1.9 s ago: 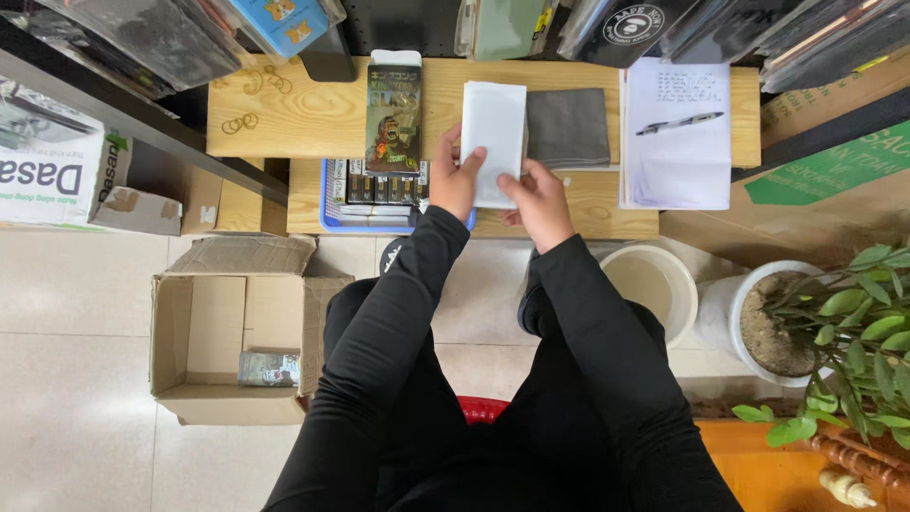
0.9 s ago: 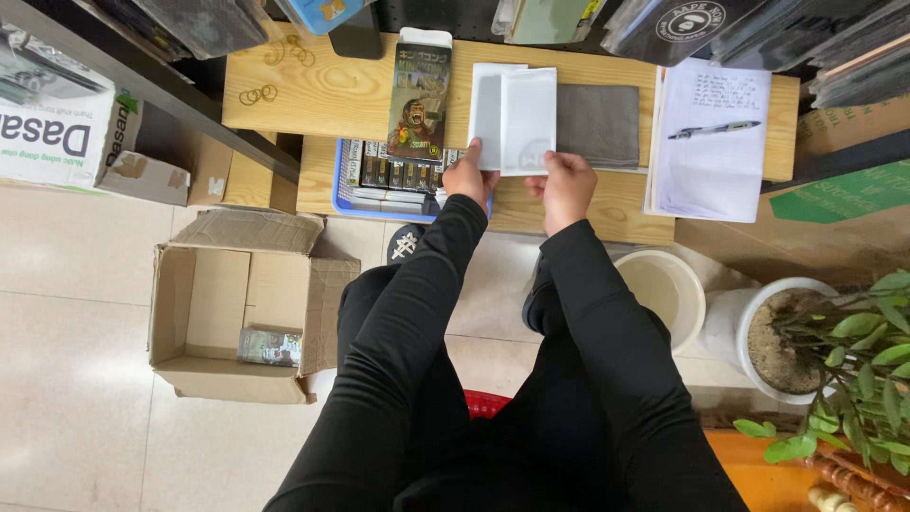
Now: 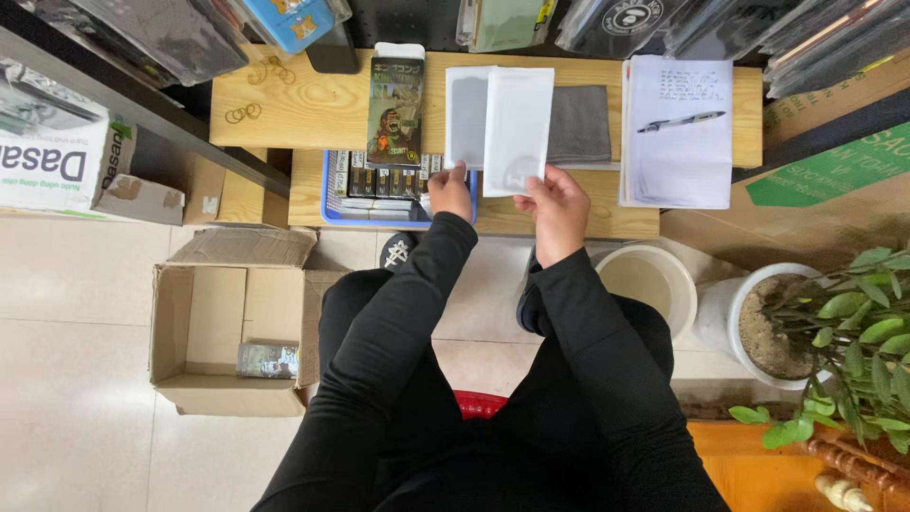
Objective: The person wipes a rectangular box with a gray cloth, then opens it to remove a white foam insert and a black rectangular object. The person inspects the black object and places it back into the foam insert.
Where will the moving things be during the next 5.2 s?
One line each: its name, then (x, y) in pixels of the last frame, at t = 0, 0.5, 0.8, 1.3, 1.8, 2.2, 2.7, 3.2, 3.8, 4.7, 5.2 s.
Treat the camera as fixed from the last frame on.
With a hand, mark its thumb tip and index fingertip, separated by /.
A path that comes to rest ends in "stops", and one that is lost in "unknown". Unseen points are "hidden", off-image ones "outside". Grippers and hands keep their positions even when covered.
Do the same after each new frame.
white foam sleeve with printed logo: (518, 131) (481, 164) (495, 167) (488, 174) (484, 182) (483, 203) (539, 275) (533, 281) (494, 297) (468, 249) (477, 241)
black glass screen protector: hidden hidden (492, 111) (481, 109) (479, 109) (489, 120) (570, 175) (585, 178) (526, 224) (459, 178) (476, 172)
white foam sleeve: (466, 117) (481, 93) stops
left hand: (460, 158)/(448, 173) (489, 150)/(477, 157) (501, 160)/(489, 158) (453, 145)/(518, 144) (437, 142)/(518, 164) (452, 147)/(526, 179) (531, 242)/(589, 255) (530, 210)/(597, 238) (502, 184)/(548, 180) (417, 131)/(458, 117) (448, 144)/(515, 148)
right hand: (532, 185)/(538, 172) (481, 215)/(480, 223) (485, 214)/(488, 209) (485, 229)/(484, 224) (479, 226)/(477, 228) (533, 196)/(521, 186) (623, 167)/(566, 139) (657, 132)/(608, 111) (571, 167)/(545, 166) (503, 209)/(480, 213) (511, 207)/(502, 208)

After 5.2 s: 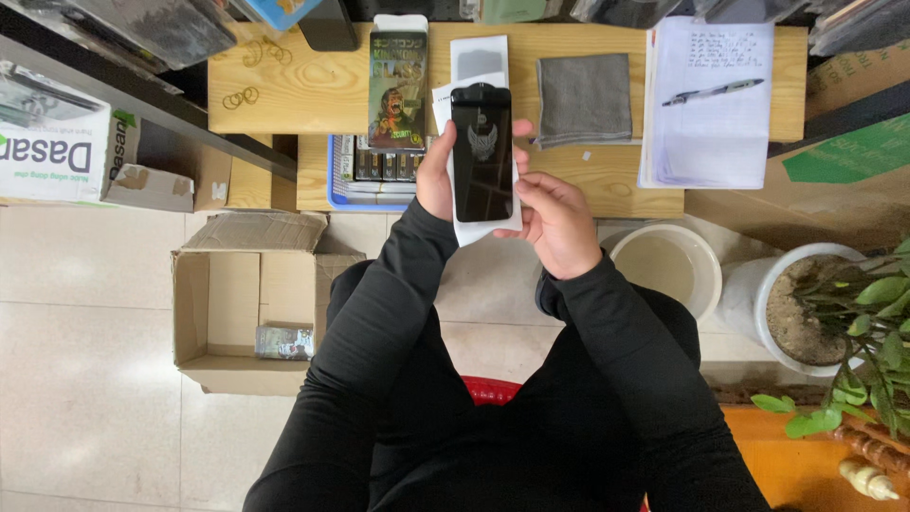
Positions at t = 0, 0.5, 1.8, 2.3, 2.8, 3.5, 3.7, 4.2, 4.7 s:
white foam sleeve with printed logo: (483, 229) (491, 255) (495, 265) (447, 237) (485, 269) (447, 237) (465, 252) (492, 268) (496, 272)
black glass screen protector: (482, 154) (511, 183) (513, 194) (468, 160) (509, 203) (473, 164) (485, 175) (514, 197) (525, 205)
left hand: (450, 124)/(525, 126) (487, 150)/(537, 150) (489, 157)/(539, 159) (435, 127)/(493, 113) (499, 157)/(541, 186) (437, 102)/(510, 117) (450, 130)/(515, 132) (494, 162)/(514, 156) (515, 174)/(548, 164)
right hand: (521, 191)/(511, 192) (541, 173)/(548, 105) (560, 179)/(546, 113) (468, 264)/(439, 213) (541, 194)/(516, 132) (471, 284)/(436, 244) (479, 271)/(445, 228) (531, 233)/(492, 173) (555, 207)/(553, 127)

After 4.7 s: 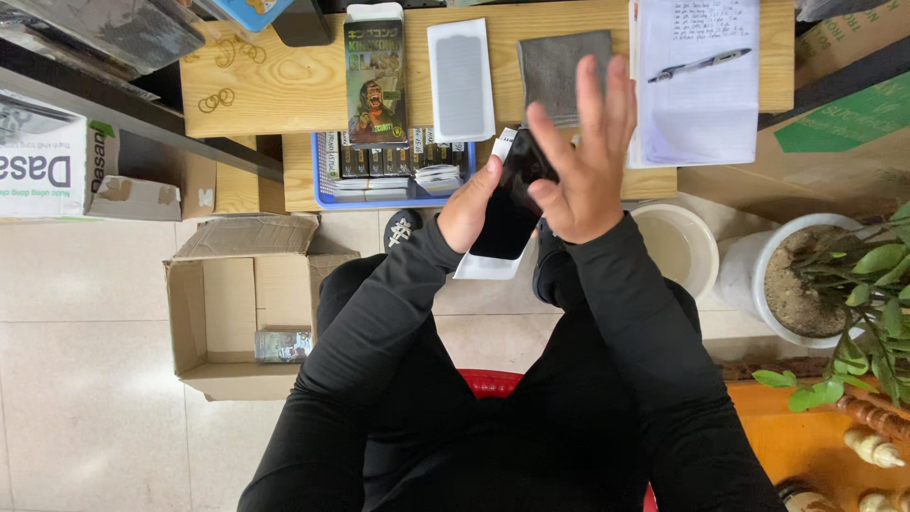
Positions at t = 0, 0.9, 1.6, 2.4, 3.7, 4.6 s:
white foam sleeve with printed logo: (486, 266) (483, 254) (452, 237) (425, 202) (453, 174) (467, 156)
black glass screen protector: (512, 196) (494, 171) (446, 163) (429, 139) (475, 166) (495, 173)
left hand: (499, 165)/(533, 152) (458, 139)/(509, 126) (401, 117)/(466, 104) (369, 109)/(429, 87) (455, 123)/(472, 110) (502, 159)/(467, 87)
right hand: (540, 197)/(533, 115) (536, 188)/(538, 101) (502, 220)/(474, 156) (471, 271)/(439, 209) (497, 247)/(457, 205) (490, 185)/(502, 124)

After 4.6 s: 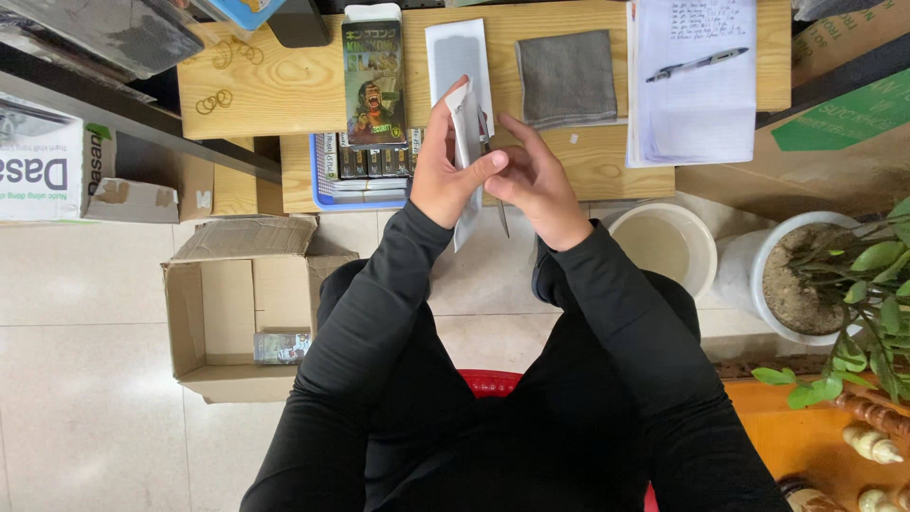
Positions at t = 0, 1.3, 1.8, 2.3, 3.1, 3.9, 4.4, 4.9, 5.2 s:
white foam sleeve with printed logo: (466, 156) (457, 154) (462, 155) (464, 158) (468, 160) (470, 154) (492, 159) (502, 156) (494, 154)
black glass screen protector: (495, 174) (562, 135) (554, 139) (548, 140) (553, 134) (553, 136) (569, 129) (615, 102) (597, 117)
left hand: (501, 160)/(466, 87) (472, 137)/(506, 118) (478, 141)/(496, 110) (482, 141)/(491, 111) (486, 140)/(498, 112) (475, 128)/(504, 154) (499, 164)/(502, 158) stops
right hand: (490, 185)/(501, 124) (611, 139)/(521, 131) (596, 152)/(523, 129) (586, 154)/(531, 122) (598, 133)/(527, 129) (595, 144)/(531, 125) (584, 153)/(589, 81) (640, 112)/(648, 60) (611, 117)/(679, 66)

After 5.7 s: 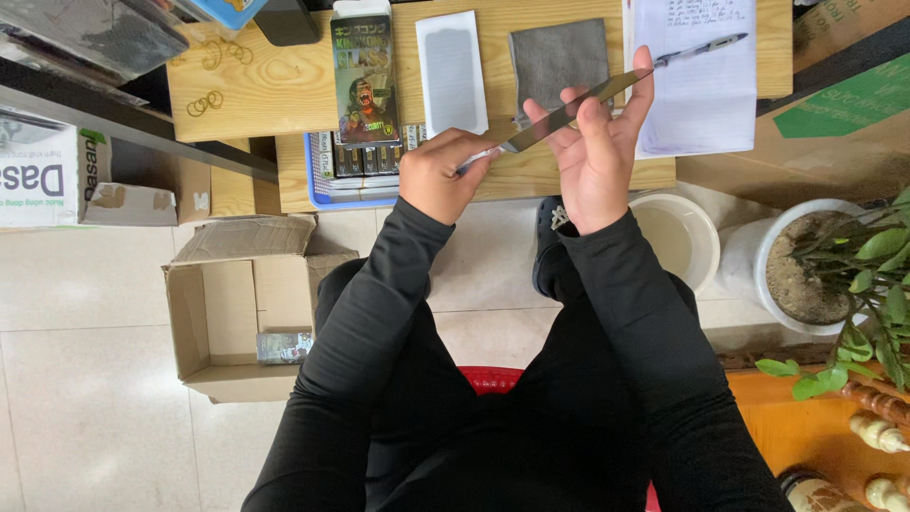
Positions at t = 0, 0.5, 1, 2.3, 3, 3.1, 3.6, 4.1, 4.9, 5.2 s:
white foam sleeve with printed logo: (481, 155) (485, 154) (487, 156) (485, 193) (488, 188) (494, 185) (491, 185) (490, 186) (511, 139) (536, 166)
left hand: (492, 156)/(498, 152) (495, 156)/(496, 154) (497, 158)/(500, 154) (495, 151)/(490, 150) (508, 170)/(499, 146) (509, 176)/(504, 157) (505, 171)/(502, 156) (505, 155)/(499, 150) (486, 147)/(477, 166) (528, 182)/(521, 165)
right hand: (588, 105)/(641, 61) (564, 113)/(645, 65) (565, 112)/(657, 72) (505, 170)/(505, 139) (514, 159)/(514, 133) (516, 155)/(519, 127) (506, 163)/(504, 158) (509, 153)/(515, 126) (507, 148)/(496, 159) (566, 98)/(582, 145)

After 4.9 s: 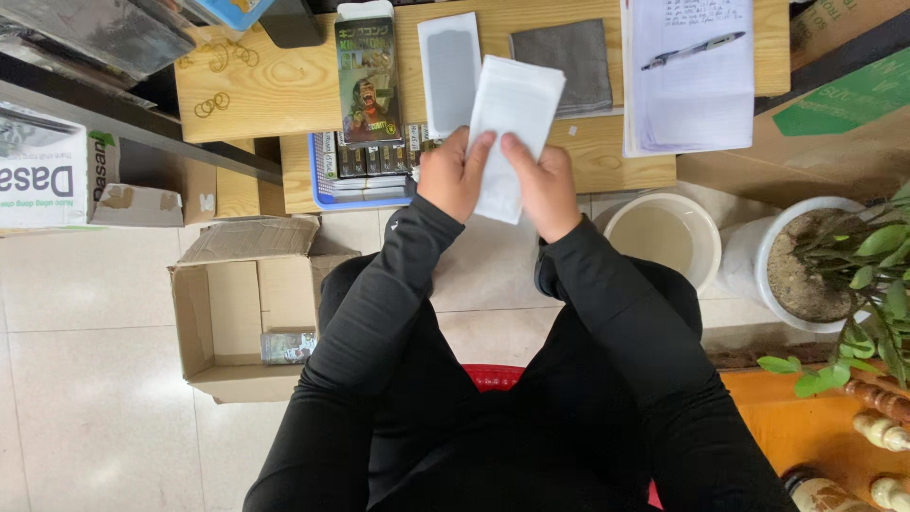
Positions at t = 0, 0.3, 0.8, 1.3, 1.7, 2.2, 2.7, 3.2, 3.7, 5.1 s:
white foam sleeve with printed logo: (512, 135) (537, 161) (411, 87) (367, 80) (367, 72) (365, 81) stops
white foam sleeve: (449, 73) (449, 73) (449, 73) (449, 73) (449, 73) (452, 77) (490, 104) (452, 161) (469, 166) (508, 243)
black glass screen protector: hidden hidden hidden hidden hidden hidden hidden hidden (484, 73) (541, 156)
left hand: (488, 144)/(479, 163) (529, 178)/(522, 162) (408, 106)/(400, 102) (380, 94)/(340, 73) (407, 120)/(361, 81) (462, 130)/(466, 158) (489, 161)/(489, 166) (461, 125)/(503, 120) (492, 159)/(518, 153) (494, 162)/(576, 183)
right hand: (508, 145)/(498, 156) (566, 95)/(582, 142) (594, 83)/(571, 103) (548, 112)/(536, 127) (535, 119)/(530, 135) (533, 126)/(525, 132) (518, 133)/(530, 125) (479, 179)/(476, 193) (476, 194)/(479, 194) (601, 104)/(554, 74)

